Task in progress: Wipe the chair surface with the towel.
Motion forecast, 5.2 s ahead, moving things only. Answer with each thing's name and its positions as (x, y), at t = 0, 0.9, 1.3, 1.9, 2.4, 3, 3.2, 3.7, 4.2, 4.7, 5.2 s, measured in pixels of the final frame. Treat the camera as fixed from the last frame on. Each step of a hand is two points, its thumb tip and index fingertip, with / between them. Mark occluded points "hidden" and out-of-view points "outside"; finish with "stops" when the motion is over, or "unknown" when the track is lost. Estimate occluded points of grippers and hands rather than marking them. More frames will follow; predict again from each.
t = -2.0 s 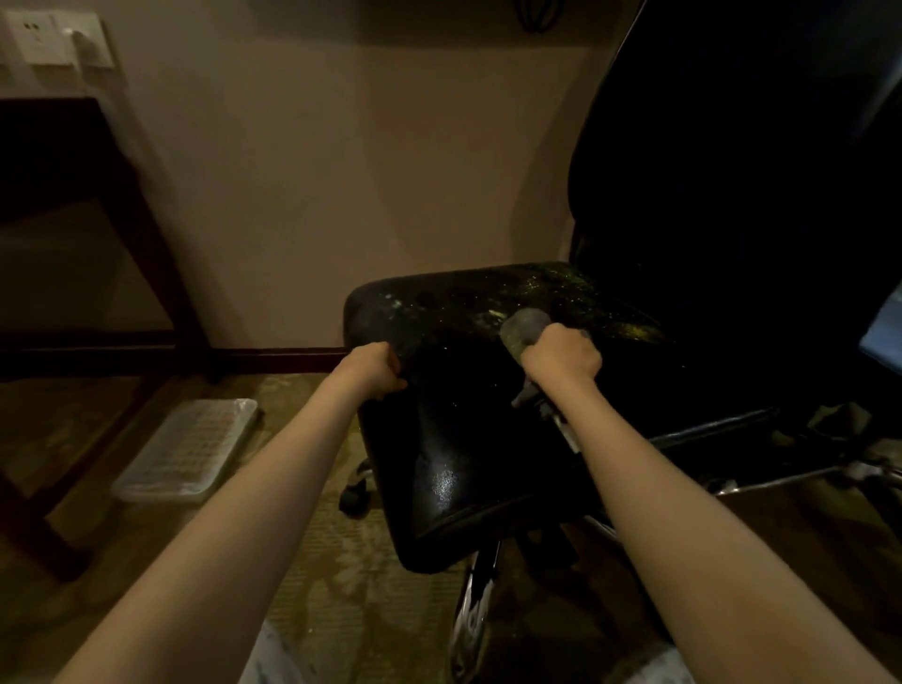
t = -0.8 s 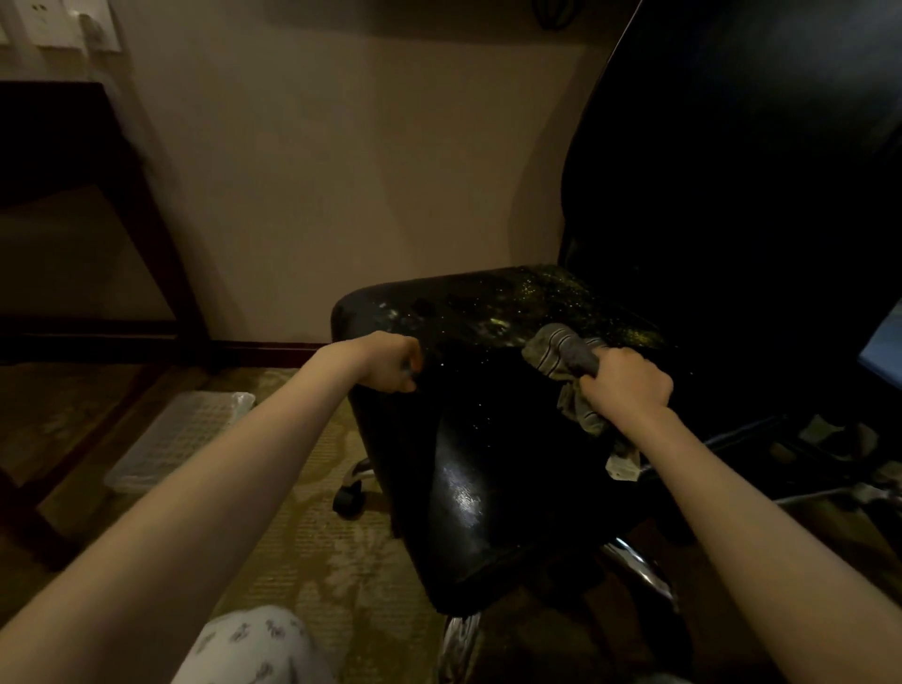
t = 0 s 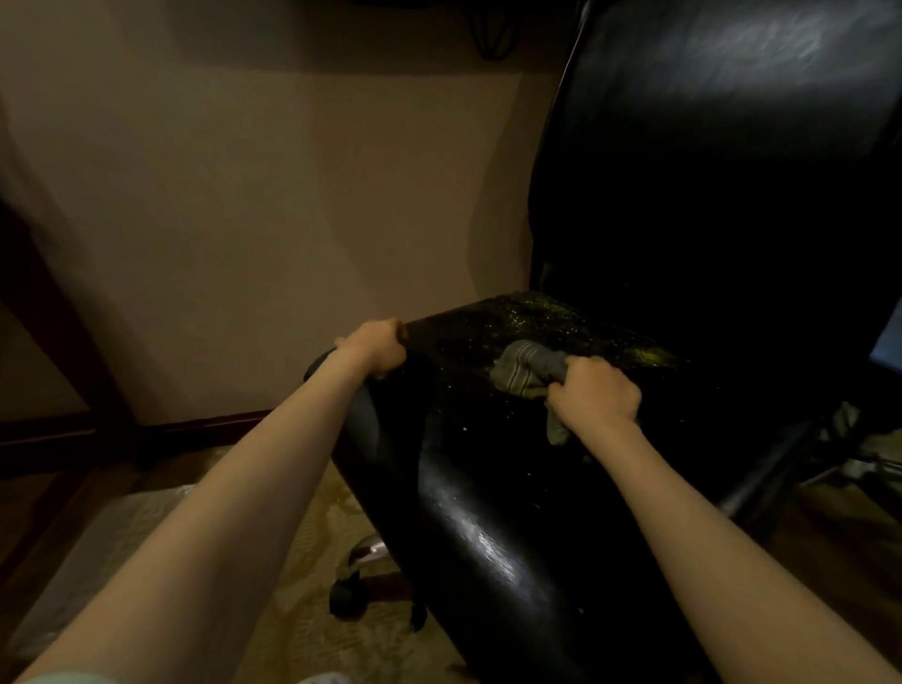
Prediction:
gray striped towel: (536, 371) (549, 375) (562, 377) (613, 366) (476, 380) (558, 367) (438, 362) (516, 364) (355, 362) (437, 371) (319, 350)
black leather swivel chair: (606, 353) (585, 350) (589, 352) (578, 383) (597, 380) (576, 377) (568, 372) (569, 370) (561, 375) stops
left hand: (395, 353)/(402, 344) (352, 375)/(313, 368) (354, 402)/(309, 398) (376, 391)/(326, 413) (373, 397)/(308, 394) (323, 400)/(313, 417) (323, 390)/(313, 408) (324, 385)/(311, 403) (304, 385)/(310, 401) (321, 394)/(314, 389) (264, 384)/(273, 373)
right hand: (556, 375)/(561, 360) (564, 376)/(576, 367) (581, 374)/(587, 366) (644, 373)/(658, 365) (470, 398)/(495, 377) (551, 383)/(569, 375) (436, 375)/(454, 365) (521, 384)/(539, 374) (359, 349)/(375, 343) (432, 386)/(456, 377) (333, 340)/(335, 329)

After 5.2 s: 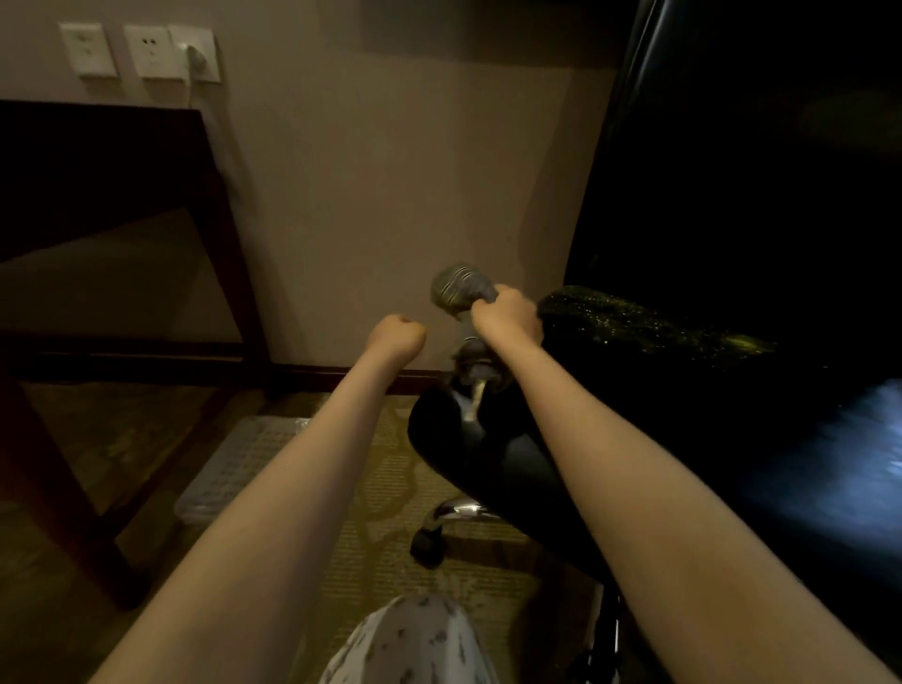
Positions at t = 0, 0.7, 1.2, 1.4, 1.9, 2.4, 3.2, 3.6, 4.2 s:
gray striped towel: (468, 310) (469, 347) (524, 361) (499, 356) (508, 335) (483, 378) (558, 350) (477, 322) (493, 323)
black leather swivel chair: (698, 367) (698, 367) (698, 367) (698, 367) (698, 367) (724, 372) (745, 367) (731, 364) (728, 361)
left hand: (416, 334)/(418, 328) (438, 360)/(443, 375) (434, 361)/(441, 374) (427, 362)/(441, 381) (428, 338)/(432, 340) (421, 372)/(416, 376) (450, 412)/(435, 407) (452, 408)/(417, 406) (469, 389)/(457, 378)
right hand: (484, 302)/(482, 294) (473, 350)/(489, 340) (536, 361)/(551, 342) (503, 361)/(526, 341) (523, 332)/(522, 325) (461, 428)/(463, 374) (547, 370)/(568, 345) (502, 310)/(487, 313) (513, 317)/(502, 323)

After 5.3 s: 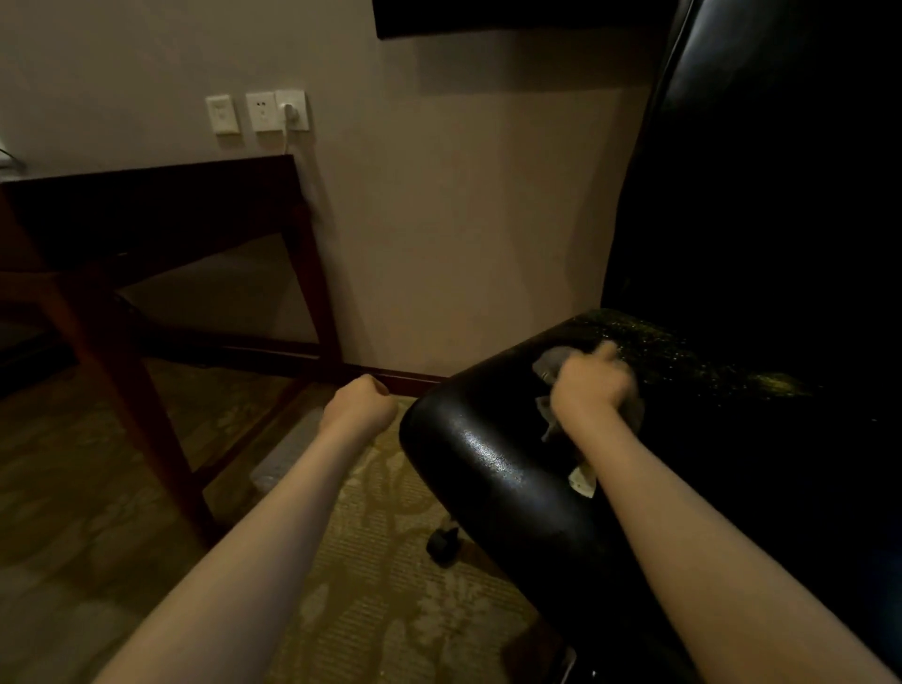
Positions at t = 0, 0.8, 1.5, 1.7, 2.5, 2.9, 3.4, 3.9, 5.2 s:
gray striped towel: (561, 378) (525, 358) (532, 384) (573, 394) (624, 365) (768, 403) outside (664, 322) (846, 441)
black leather swivel chair: (719, 409) (722, 407) (743, 399) stops
left hand: (388, 402)/(384, 392) (416, 406)/(412, 397) (520, 397)/(508, 389) (541, 406)/(532, 397) (626, 405)/(616, 413) (583, 381)/(577, 369) (672, 428)/(664, 416) (669, 431)/(648, 412) (609, 378)/(651, 353)
right hand: (566, 381)/(585, 357) (542, 352)/(541, 341) (544, 390)/(537, 361) (601, 390)/(594, 364) (655, 361)/(648, 346) (806, 395)/(796, 372) outside (700, 318)/(694, 315) (862, 444)/(894, 427)

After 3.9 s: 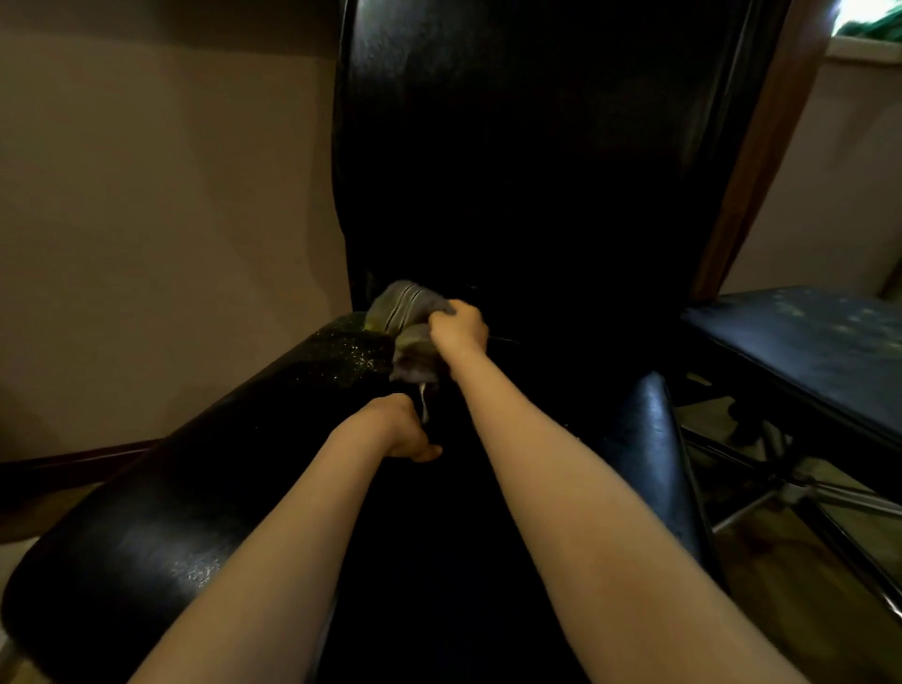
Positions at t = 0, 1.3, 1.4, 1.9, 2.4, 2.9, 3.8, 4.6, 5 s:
gray striped towel: (410, 322) (579, 410) (567, 405) (402, 381) (398, 332) (507, 431) (342, 411) (290, 565) (292, 491)
black leather swivel chair: (486, 381) (486, 381) (486, 381) (499, 384) (501, 382) (507, 383) (500, 378) stops
left hand: (437, 445)/(415, 427) (351, 411)/(394, 367) (333, 410)/(357, 356) (244, 419)/(221, 422) (165, 438)/(166, 424) (278, 501)/(253, 491) (142, 485)/(149, 472) (251, 630)/(244, 530) (249, 523)/(248, 467)
right hand: (442, 311)/(437, 307) (590, 411)/(606, 385) (573, 405)/(594, 376) (390, 378)/(428, 363) (432, 311)/(437, 298) (498, 427)/(534, 399) (348, 406)/(332, 381) (277, 571)/(226, 520) (300, 511)/(255, 457)

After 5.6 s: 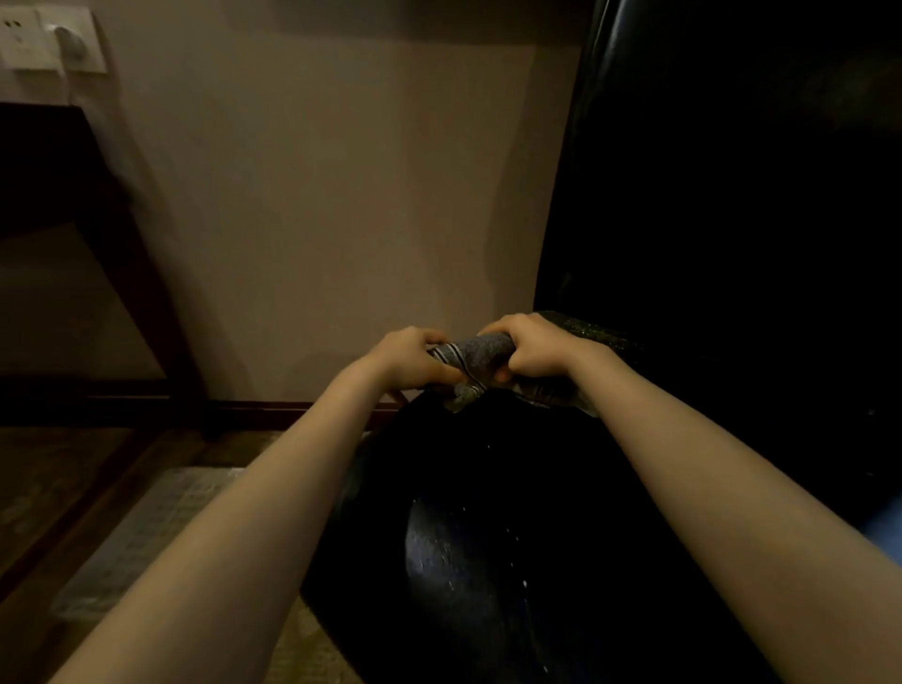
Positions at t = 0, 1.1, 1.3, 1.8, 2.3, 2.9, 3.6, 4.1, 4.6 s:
gray striped towel: (482, 361) (556, 458) (572, 570) (512, 598) (439, 423) (423, 354) (429, 342) (441, 443) (513, 495)
black leather swivel chair: (684, 395) (684, 395) (684, 395) (684, 395) (684, 395) (684, 395) (684, 395) (684, 395) (712, 413)
left hand: (462, 374)/(458, 350) (489, 409)/(474, 389) (487, 529)/(485, 521) (476, 524)/(448, 514) (388, 451)/(370, 436) (397, 453)/(381, 412) (311, 392)/(336, 385) (366, 383)/(398, 362) (389, 450)/(392, 420)
right hand: (495, 377)/(468, 343) (563, 446)/(536, 404) (584, 563)/(550, 527) (548, 670)/(497, 553) (461, 441)/(450, 391) (410, 371)/(430, 339) (444, 361)/(456, 318) (470, 464)/(456, 401) (562, 516)/(527, 434)

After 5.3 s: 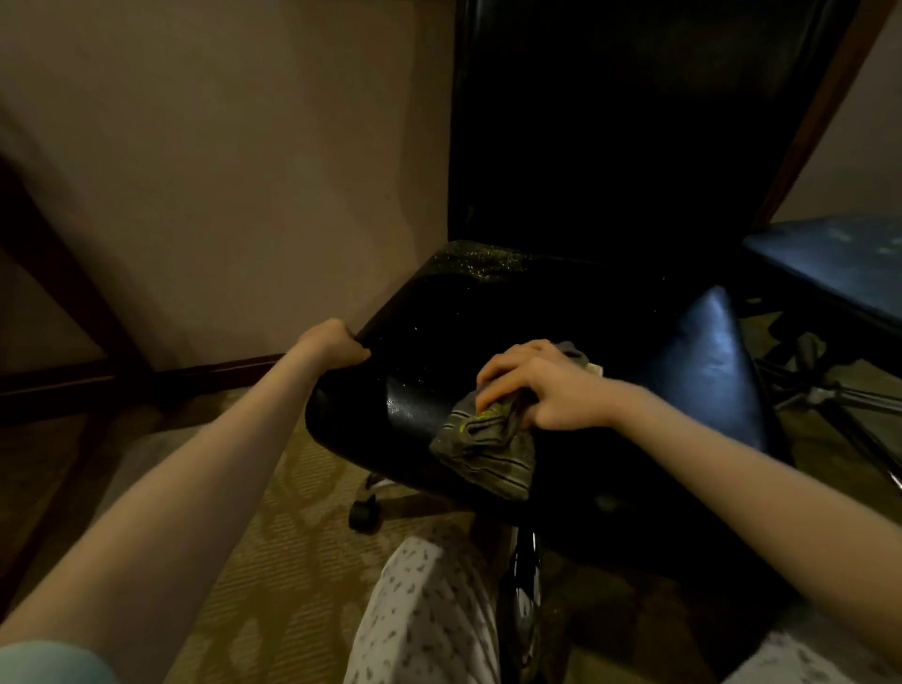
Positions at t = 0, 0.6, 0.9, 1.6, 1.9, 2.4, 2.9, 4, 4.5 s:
gray striped towel: (493, 430) (347, 288) (394, 279) (340, 255) (445, 352) (455, 374) (360, 312) (374, 244) (504, 285)
left hand: (367, 353)/(355, 353) (288, 335)/(287, 319) (297, 335)/(300, 309) (325, 337)/(331, 318) (355, 330)/(362, 318) (358, 334)/(374, 316) (328, 361)/(320, 341) (321, 323)/(304, 317) (359, 312)/(346, 299)
right hand: (514, 410)/(467, 404) (375, 290)/(335, 255) (425, 274)/(393, 252) (372, 256)/(339, 224) (472, 335)/(435, 322) (480, 356)/(439, 343) (377, 311)/(344, 290) (396, 254)/(378, 218) (498, 275)/(528, 265)

